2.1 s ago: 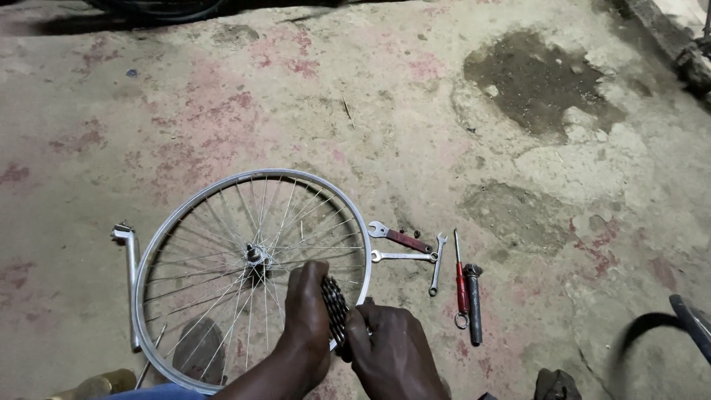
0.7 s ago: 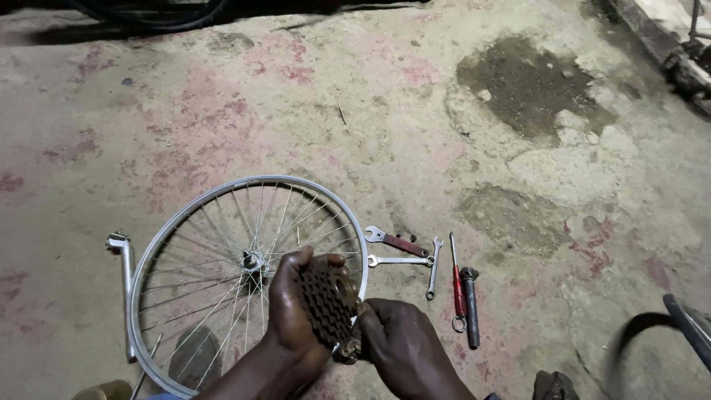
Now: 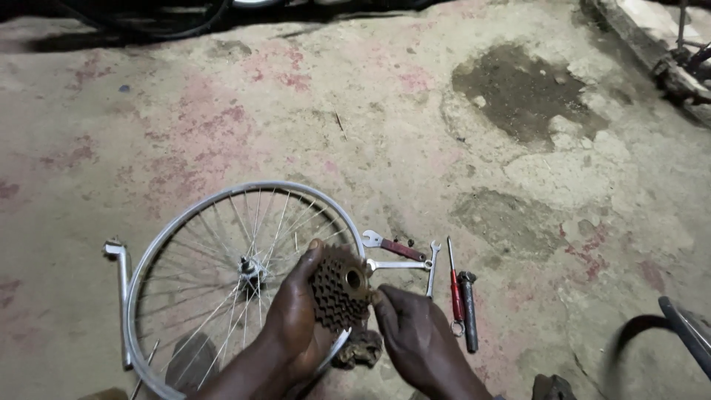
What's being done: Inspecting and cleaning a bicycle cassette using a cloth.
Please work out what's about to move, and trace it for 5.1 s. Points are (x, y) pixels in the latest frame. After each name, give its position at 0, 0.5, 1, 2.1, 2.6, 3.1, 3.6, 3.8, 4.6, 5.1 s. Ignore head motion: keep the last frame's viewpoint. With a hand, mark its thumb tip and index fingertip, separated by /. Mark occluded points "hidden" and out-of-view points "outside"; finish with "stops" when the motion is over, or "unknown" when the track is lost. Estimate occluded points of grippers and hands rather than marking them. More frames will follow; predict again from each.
dark bicycle cassette: (339, 289) (344, 291) (348, 297) (341, 276) (346, 278) (348, 273) (347, 272) (351, 278) (334, 260) (338, 264)
metal multi-tool with thin pick: hidden (380, 293) (409, 302) (397, 303) (410, 291) (418, 284) (427, 281) (426, 281) (403, 295) (403, 296)
left hand: (313, 242)/(355, 249) (354, 277)/(355, 270) (360, 283)/(346, 268) (350, 273)/(330, 259) (359, 274)/(344, 254) (355, 266)/(345, 244) (350, 262)/(341, 243) (352, 263)/(347, 248) (328, 239)/(327, 235) (336, 249)/(328, 251)
right hand: (377, 295)/(379, 323) (386, 291)/(403, 333) (382, 288)/(389, 311) (373, 293)/(381, 311) (382, 276)/(387, 291) (392, 273)/(393, 286) (406, 270)/(403, 276) (403, 267)/(401, 276) (384, 287)/(384, 292) (385, 291)/(388, 294)

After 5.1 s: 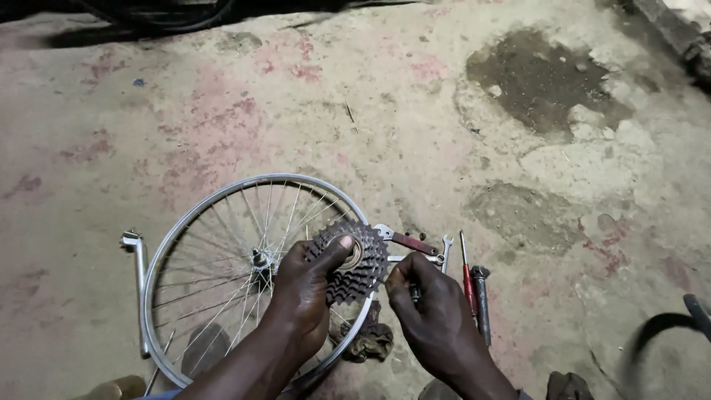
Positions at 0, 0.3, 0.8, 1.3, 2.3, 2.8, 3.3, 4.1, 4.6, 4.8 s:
dark bicycle cassette: (349, 259) (346, 258) (352, 263) (367, 318) (352, 286) (347, 259) (353, 266) (345, 261) stops
metal multi-tool with thin pick: (414, 291) (417, 290) (429, 284) (427, 346) (451, 349) (414, 346) (429, 282) (421, 296) (402, 302) (417, 287)
left hand: (347, 244)/(338, 246) (341, 239)/(332, 239) (348, 248)/(335, 241) (375, 258)/(375, 269) (336, 243)/(346, 256) (338, 237)/(339, 236) (356, 245)/(350, 238) (342, 236)/(339, 234) (333, 231)/(330, 232) (336, 233)/(334, 235)
right hand: (396, 286)/(400, 289) (396, 282)/(399, 289) (408, 272)/(409, 281) (405, 266)/(404, 276) (427, 263)/(422, 272) (397, 269)/(394, 278) (402, 267)/(402, 282) (388, 285)/(389, 296) (376, 289)/(378, 304) (389, 275)/(392, 291)

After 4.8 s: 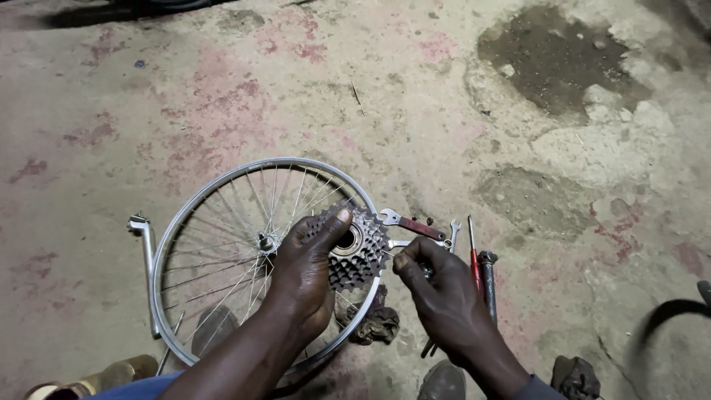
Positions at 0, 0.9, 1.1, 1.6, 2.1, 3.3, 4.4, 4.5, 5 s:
dark bicycle cassette: (351, 247) (351, 247) (354, 249) (360, 254) (352, 254) (359, 258) (370, 265) (370, 261) (368, 254)
metal multi-tool with thin pick: (427, 273) (427, 267) (426, 265) (428, 266) (410, 286) (417, 277) (431, 267) (436, 267) (437, 266)
left hand: (345, 217)/(343, 219) (340, 217)/(340, 225) (345, 218)/(344, 227) (355, 222)/(351, 230) (343, 222)/(341, 236) (350, 225)/(352, 237) (381, 250)/(371, 239) (382, 252)/(372, 237) (381, 251)/(371, 231)
right hand: (399, 261)/(401, 276) (407, 263)/(409, 265) (407, 259)/(411, 265) (409, 261)/(412, 265) (390, 276)/(394, 276) (396, 270)/(399, 272) (406, 258)/(403, 261) (413, 258)/(409, 263) (413, 257)/(408, 266)

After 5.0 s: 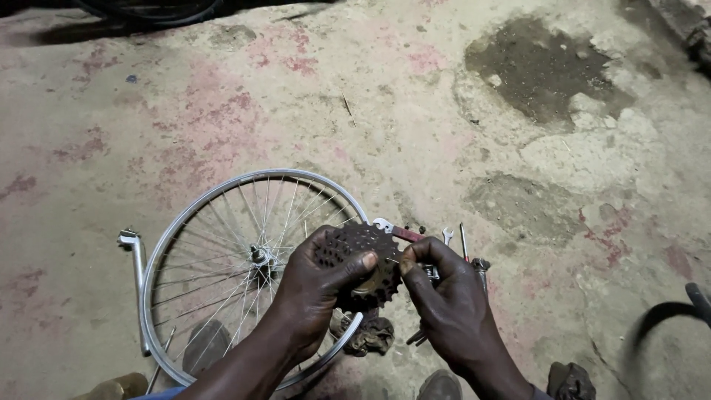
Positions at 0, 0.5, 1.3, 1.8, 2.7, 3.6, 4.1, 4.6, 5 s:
dark bicycle cassette: (360, 264) (362, 263) (359, 266) (372, 276) (333, 291) (337, 290) (333, 292) (335, 296) (339, 301)
metal multi-tool with thin pick: (429, 274) (432, 276) (435, 273) (412, 334) (376, 349) (352, 335) (351, 335) (353, 338) hidden
left hand: (372, 262)/(362, 241) (372, 262)/(361, 241) (369, 267)/(357, 245) (361, 251)/(386, 242) (295, 236)/(339, 270) (299, 238)/(328, 265) (295, 240)/(325, 267) (302, 247)/(330, 268) (297, 248)/(325, 273)
right hand: (404, 266)/(400, 275) (408, 268)/(403, 276) (411, 264)/(407, 270) (413, 260)/(406, 263) (394, 280)/(377, 294) (365, 324)/(362, 363) (364, 323)/(362, 356) (366, 318)/(361, 349) (369, 314)/(361, 361)

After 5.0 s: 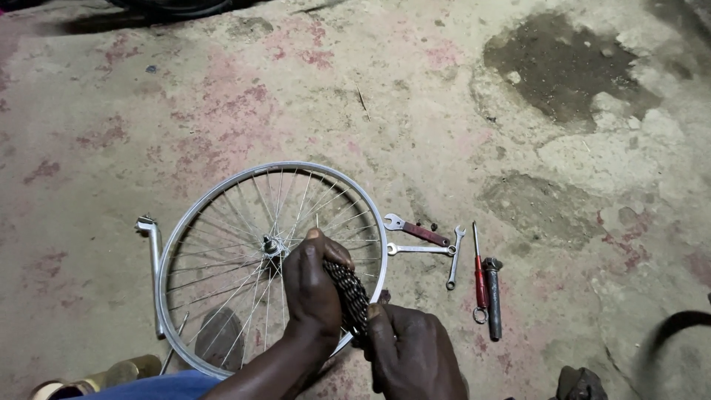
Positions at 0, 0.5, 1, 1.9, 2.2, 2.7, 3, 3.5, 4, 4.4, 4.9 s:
dark bicycle cassette: (349, 296) (352, 299) (349, 306) (338, 279) (346, 275) (345, 284) (352, 287) (362, 288) (362, 291) (351, 280) (352, 292)
metal multi-tool with thin pick: hidden hidden hidden (374, 291) (369, 305) (367, 308) (370, 306) (368, 309) (366, 312) (364, 314) (363, 319)
left hand: (309, 241)/(336, 267) (333, 243)/(335, 237) (340, 251)/(344, 273) (307, 230)/(344, 242) (308, 233)/(346, 245) (316, 236)/(342, 267) (324, 241)/(347, 271) (341, 261)/(347, 255) (345, 266)/(348, 252) (332, 253)/(349, 243) (336, 264)/(353, 249)
right hand: (379, 310)/(370, 356) (378, 302)/(373, 349) (374, 303)/(372, 348) (375, 309)/(357, 327) (379, 304)/(369, 317) (377, 314)/(386, 349) (378, 307)/(387, 346) (384, 301)/(392, 343) (384, 304)/(393, 345) (377, 308)/(374, 347) (375, 319)/(375, 348)

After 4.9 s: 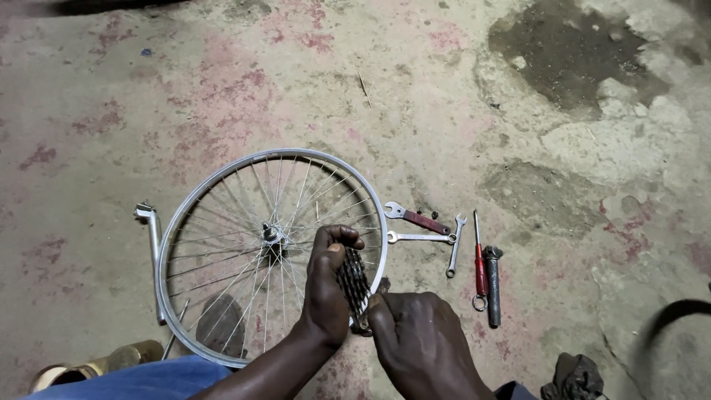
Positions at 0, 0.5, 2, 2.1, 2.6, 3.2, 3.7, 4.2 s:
dark bicycle cassette: (353, 282) (341, 270) (350, 271) (345, 267) (347, 282) (353, 272) (350, 271) (364, 282)
metal multi-tool with thin pick: (364, 310) (362, 302) (387, 296) (395, 299) (386, 302) (394, 315) stops
left hand: (337, 254)/(355, 239) (307, 236)/(337, 236) (316, 236)/(334, 230) (308, 230)/(325, 223) (310, 218)/(366, 222) (325, 235)/(350, 245) (317, 232)/(340, 248) (338, 251)/(348, 249)
right hand: (377, 310)/(376, 339) (380, 300)/(381, 315) (379, 295)/(392, 307) (384, 299)/(389, 299) (373, 305)/(376, 324) (382, 303)/(387, 317) (386, 310)/(392, 324) (389, 299)/(399, 316)

